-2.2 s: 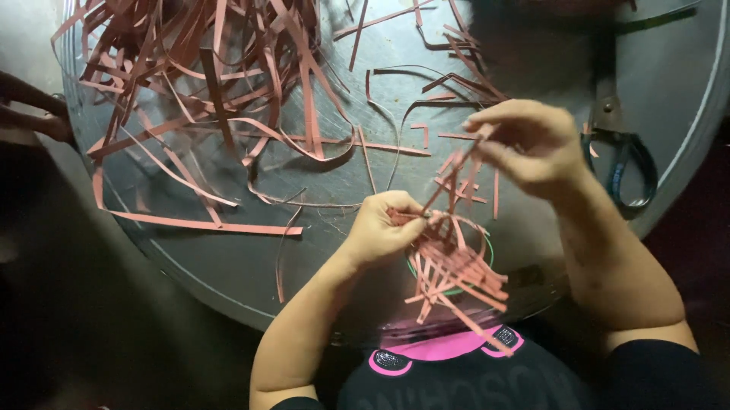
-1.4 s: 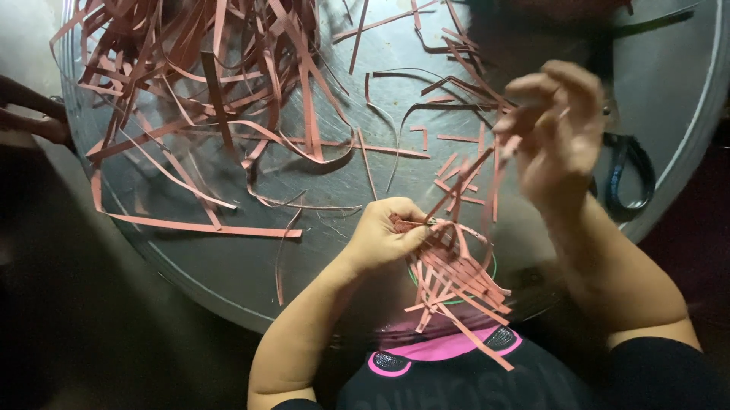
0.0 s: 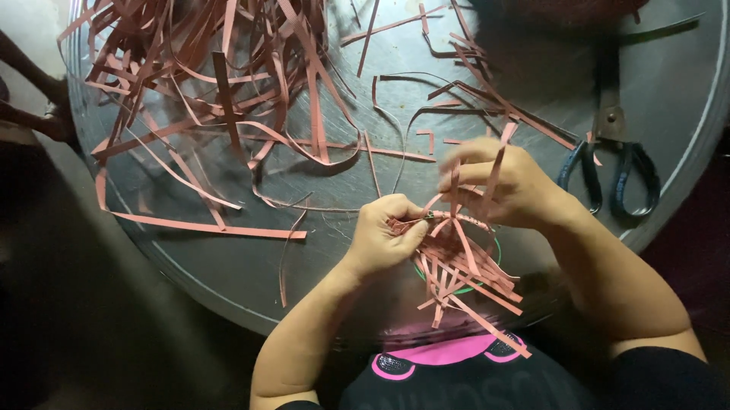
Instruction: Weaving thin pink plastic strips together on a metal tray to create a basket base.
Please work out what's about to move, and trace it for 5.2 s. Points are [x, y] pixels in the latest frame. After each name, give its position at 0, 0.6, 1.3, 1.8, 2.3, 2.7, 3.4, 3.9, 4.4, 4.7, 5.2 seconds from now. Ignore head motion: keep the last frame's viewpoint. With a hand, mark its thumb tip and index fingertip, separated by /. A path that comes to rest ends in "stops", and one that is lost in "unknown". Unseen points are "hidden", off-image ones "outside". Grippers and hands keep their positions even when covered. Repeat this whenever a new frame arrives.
left hand: [424, 222]/[424, 218] [427, 214]/[434, 204] [431, 217]/[438, 203] [429, 217]/[436, 206] [436, 218]/[442, 201] [439, 213]/[438, 200] [435, 214]/[440, 206] [435, 213]/[438, 207] [441, 218]/[444, 212] [444, 220]/[445, 213] [443, 223]/[446, 216]
right hand: [444, 190]/[442, 194] [451, 200]/[448, 206] [457, 206]/[454, 214] [464, 221]/[472, 223] [464, 214]/[480, 219] [463, 215]/[477, 219] [470, 214]/[457, 213] [462, 182]/[458, 174] [456, 201]/[447, 200] [460, 215]/[454, 210] [450, 200]/[447, 156]

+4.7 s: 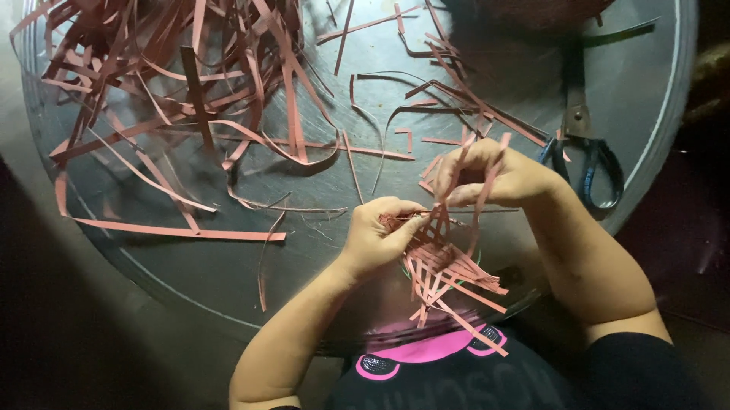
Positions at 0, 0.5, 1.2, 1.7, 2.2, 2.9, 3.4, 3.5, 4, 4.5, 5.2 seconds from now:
partly woven pink strip basket with green ring: [439, 254] [438, 257] [438, 255] [437, 255] [437, 252] [431, 245] [437, 253] [437, 253] [432, 252] [428, 251] [428, 242]
left hand: [425, 218]/[426, 211] [424, 221]/[427, 213] [421, 220]/[423, 211] [426, 219]/[428, 212] [427, 216]/[427, 209] [418, 210]/[418, 202] [423, 214]/[424, 208] [425, 214]/[425, 208] [421, 211]/[421, 207] [421, 212]/[419, 206] [417, 202]/[415, 198]
right hand: [440, 212]/[435, 208] [430, 198]/[427, 155] [444, 199]/[432, 207] [440, 220]/[432, 209] [437, 222]/[440, 211] [446, 196]/[435, 202] [428, 192]/[419, 187] [432, 188]/[423, 187] [438, 196]/[438, 198] [428, 196]/[432, 200] [446, 203]/[431, 208]

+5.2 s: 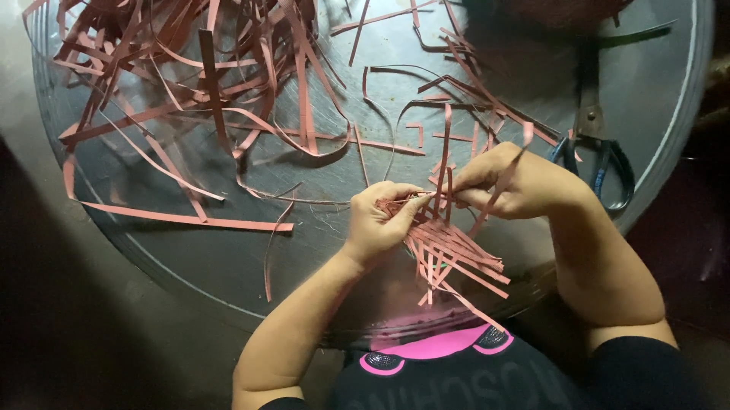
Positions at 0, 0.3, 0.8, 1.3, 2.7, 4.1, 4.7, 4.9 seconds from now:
partly woven pink strip basket with green ring: [437, 236] [437, 236] [439, 233] [440, 230] [422, 235] [418, 231] stops
left hand: [427, 195]/[425, 191] [426, 197]/[425, 193] [425, 194]/[421, 188] [434, 214]/[422, 187] [400, 209]/[402, 194] [400, 206]/[393, 208] stops
right hand: [456, 197]/[441, 202] [451, 215]/[434, 206] [449, 198]/[441, 200] [445, 196]/[443, 198] [429, 209]/[430, 207] [424, 210]/[417, 201] [421, 207]/[413, 196] [417, 209]/[404, 198]

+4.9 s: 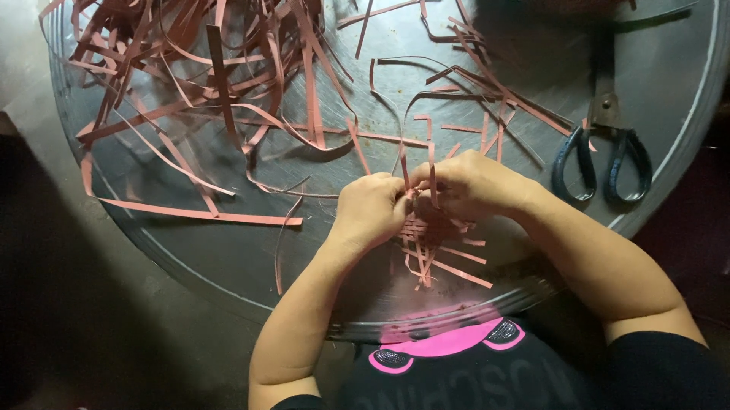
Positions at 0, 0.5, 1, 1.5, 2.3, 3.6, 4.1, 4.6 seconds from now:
left hand: [407, 198]/[401, 199] [405, 200]/[401, 200] [406, 201]/[402, 202] [404, 193]/[398, 197] [412, 198]/[405, 194] [408, 205]/[415, 193] stops
right hand: [426, 202]/[413, 191] [426, 199]/[418, 179] [425, 203]/[411, 200] [422, 200]/[407, 188] [433, 189]/[437, 191] stops

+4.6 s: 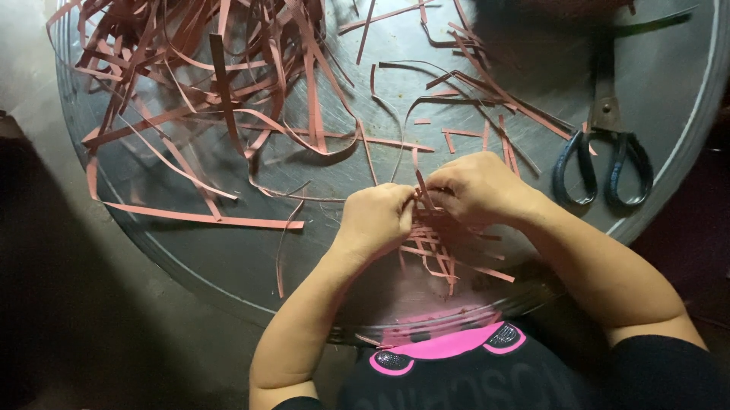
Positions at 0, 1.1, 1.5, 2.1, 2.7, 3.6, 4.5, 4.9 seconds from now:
partly woven pink strip basket with green ring: [431, 227] [444, 231] [447, 242] [445, 234] [442, 222] [423, 218] [428, 219] [435, 204]
left hand: [412, 204]/[418, 198] [417, 210]/[422, 209] [422, 219]/[426, 218] [415, 214]/[419, 209] [410, 202]/[420, 196] [409, 197]/[417, 189] [424, 194]/[429, 186] [411, 185]/[415, 180]
right hand: [431, 196]/[439, 197] [461, 164]/[452, 168] [487, 165]/[469, 154] [437, 194]/[430, 192] [455, 202]/[463, 209] [439, 215]/[447, 213] [447, 207]/[445, 207] [423, 181]/[429, 173]

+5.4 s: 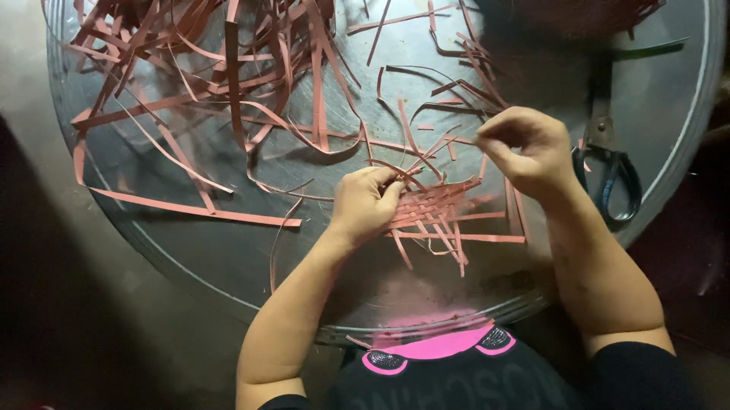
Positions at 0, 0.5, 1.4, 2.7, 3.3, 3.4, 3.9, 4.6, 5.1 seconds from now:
partly woven pink strip basket with green ring: [429, 204] [424, 212] [430, 220] [427, 226] stops
left hand: [400, 185]/[405, 181] [397, 189]/[395, 191] [405, 198]/[401, 202] [405, 205]/[400, 206] [406, 209]/[409, 205] [406, 206]/[409, 202] [412, 207]/[415, 200] [413, 206]/[414, 196] [413, 208]/[407, 200]
right hand: [481, 141]/[475, 132] [448, 206]/[441, 207] [447, 176]/[441, 174] [436, 197]/[437, 192] [432, 191]/[437, 196] [431, 186]/[438, 190] [431, 197]/[435, 191] [429, 194]/[437, 195] [425, 195]/[432, 194]

